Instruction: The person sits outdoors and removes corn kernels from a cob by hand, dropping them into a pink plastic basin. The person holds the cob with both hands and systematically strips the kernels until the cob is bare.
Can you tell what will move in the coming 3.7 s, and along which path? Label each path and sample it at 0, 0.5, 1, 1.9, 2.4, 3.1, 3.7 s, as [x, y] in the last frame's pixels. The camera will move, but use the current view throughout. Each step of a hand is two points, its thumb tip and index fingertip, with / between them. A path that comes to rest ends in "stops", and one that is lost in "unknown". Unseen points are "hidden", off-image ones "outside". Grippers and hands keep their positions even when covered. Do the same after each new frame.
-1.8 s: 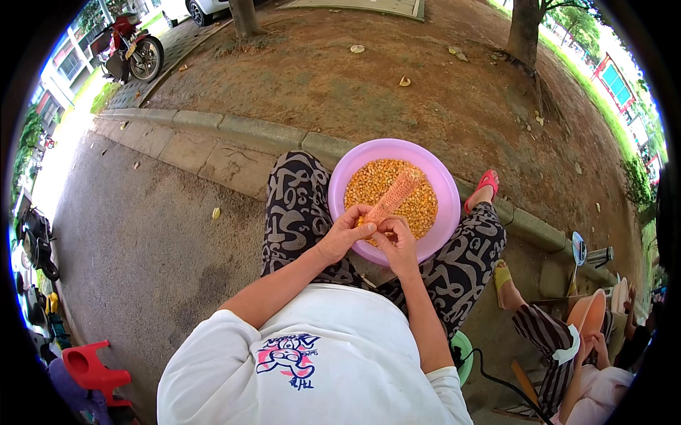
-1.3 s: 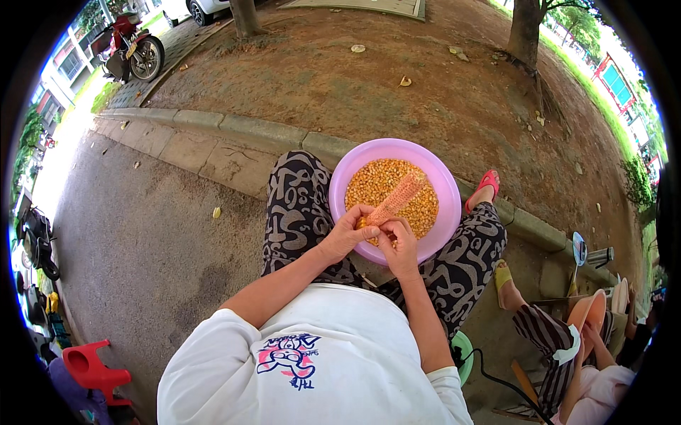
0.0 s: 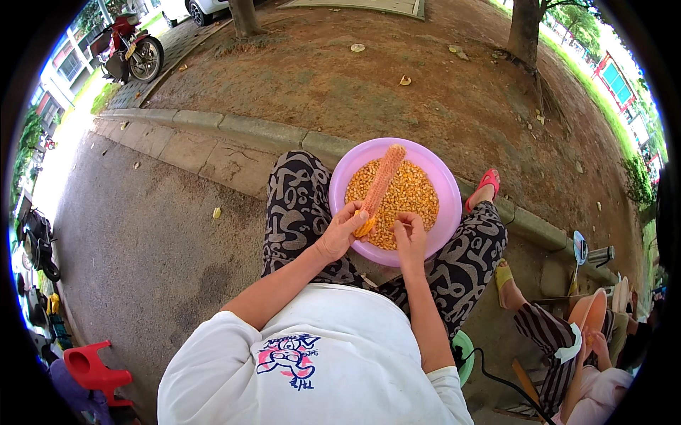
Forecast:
partly shelled corn cob: [380, 189] [385, 192] [392, 199] [393, 200] [392, 195] [388, 194] [387, 195]
left hand: [362, 209]/[370, 208] [365, 213]/[374, 210] [369, 217]/[377, 210] [379, 230]/[379, 212] [377, 227]/[377, 208] [371, 219]/[375, 210] [370, 218]/[377, 210]
right hand: [397, 223]/[400, 216] [380, 231]/[381, 221] [380, 231]/[383, 226] [381, 231]/[384, 227] [395, 226]/[398, 223] [380, 230]/[380, 219] [378, 231]/[383, 224]

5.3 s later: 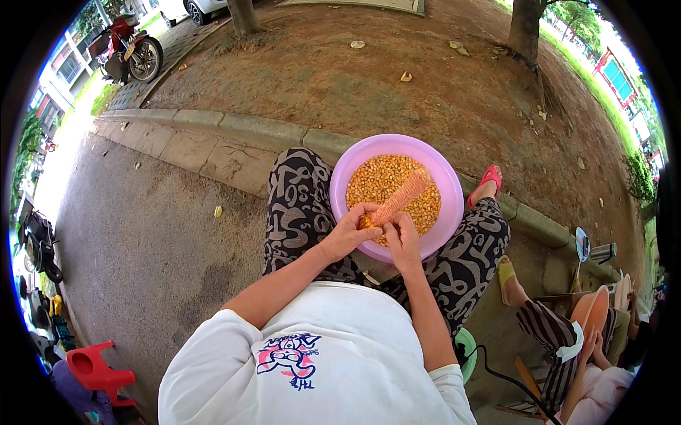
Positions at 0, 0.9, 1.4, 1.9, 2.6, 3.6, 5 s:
left hand: [379, 230]/[381, 210] [366, 211]/[379, 208] [369, 212]/[380, 207] [366, 210]/[379, 204] [370, 215]/[379, 206] stops

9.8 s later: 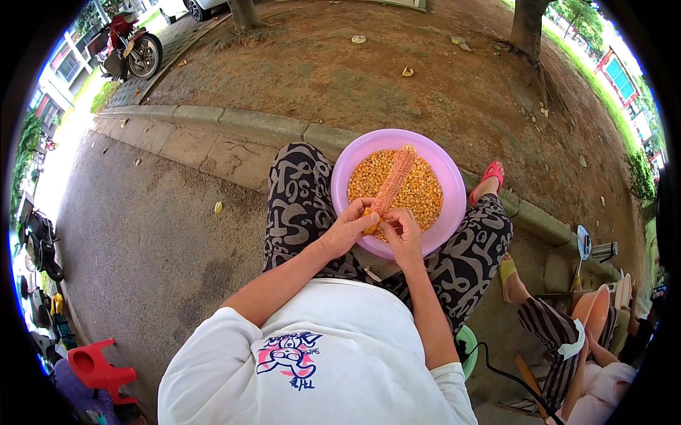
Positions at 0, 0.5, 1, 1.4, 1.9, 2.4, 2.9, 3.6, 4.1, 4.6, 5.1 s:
left hand: [373, 214]/[379, 202] [375, 215]/[379, 204] [379, 220]/[381, 207] [374, 213]/[378, 202] [368, 205]/[377, 198] [368, 207]/[377, 201] [369, 207]/[380, 203] [371, 210]/[380, 204] [369, 209]/[376, 199] [364, 201]/[381, 199] [366, 202]/[381, 205]
right hand: [383, 224]/[387, 219] [386, 221]/[389, 219] [388, 221]/[392, 218] [394, 220]/[395, 218] [388, 220]/[389, 213] [384, 223]/[388, 218] [384, 223]/[387, 220] [390, 220]/[391, 218] [396, 219]/[398, 215] [388, 221]/[389, 216] [384, 222]/[386, 217]

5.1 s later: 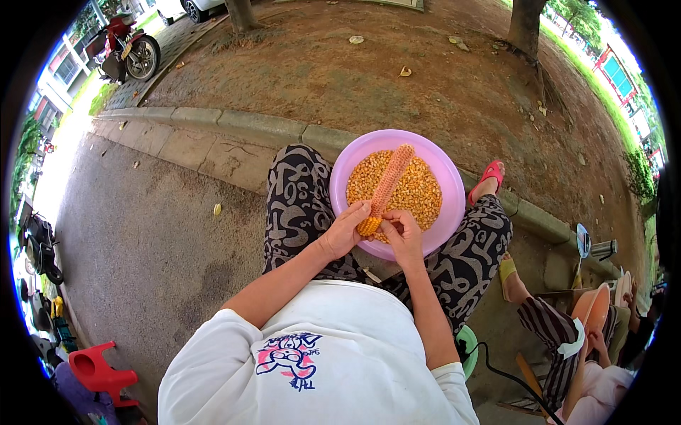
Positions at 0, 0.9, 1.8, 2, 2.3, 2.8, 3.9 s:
left hand: [365, 203]/[380, 205] [367, 207]/[376, 200] [372, 212]/[380, 203] [373, 214]/[380, 204] [372, 213]/[379, 203] [369, 209]/[379, 201] [367, 207]/[377, 204]

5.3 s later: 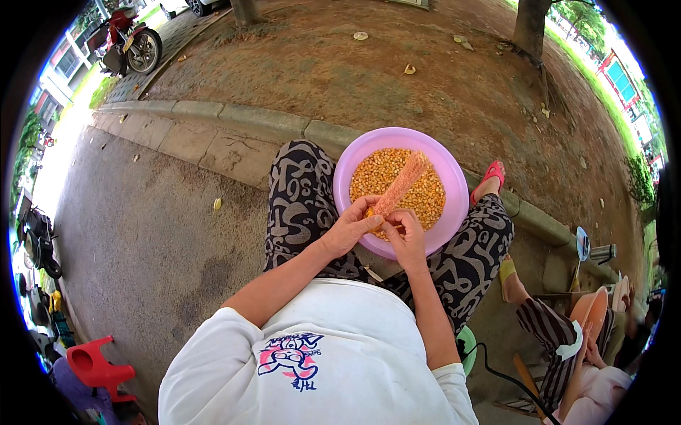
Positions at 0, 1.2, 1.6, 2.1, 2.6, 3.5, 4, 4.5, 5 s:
left hand: [378, 216]/[383, 200] [373, 207]/[381, 200] [367, 200]/[382, 200] [367, 201]/[380, 202] [371, 205]/[381, 201] [379, 216]/[382, 204] [380, 217]/[383, 205] [381, 217]/[385, 205] [374, 207]/[381, 198]
right hand: [384, 224]/[389, 220] [391, 220]/[392, 216] [388, 222]/[390, 218] [387, 223]/[389, 218] [384, 224]/[388, 219] [384, 223]/[388, 221] [388, 221]/[390, 221] [390, 221]/[392, 221] [398, 217]/[398, 213]

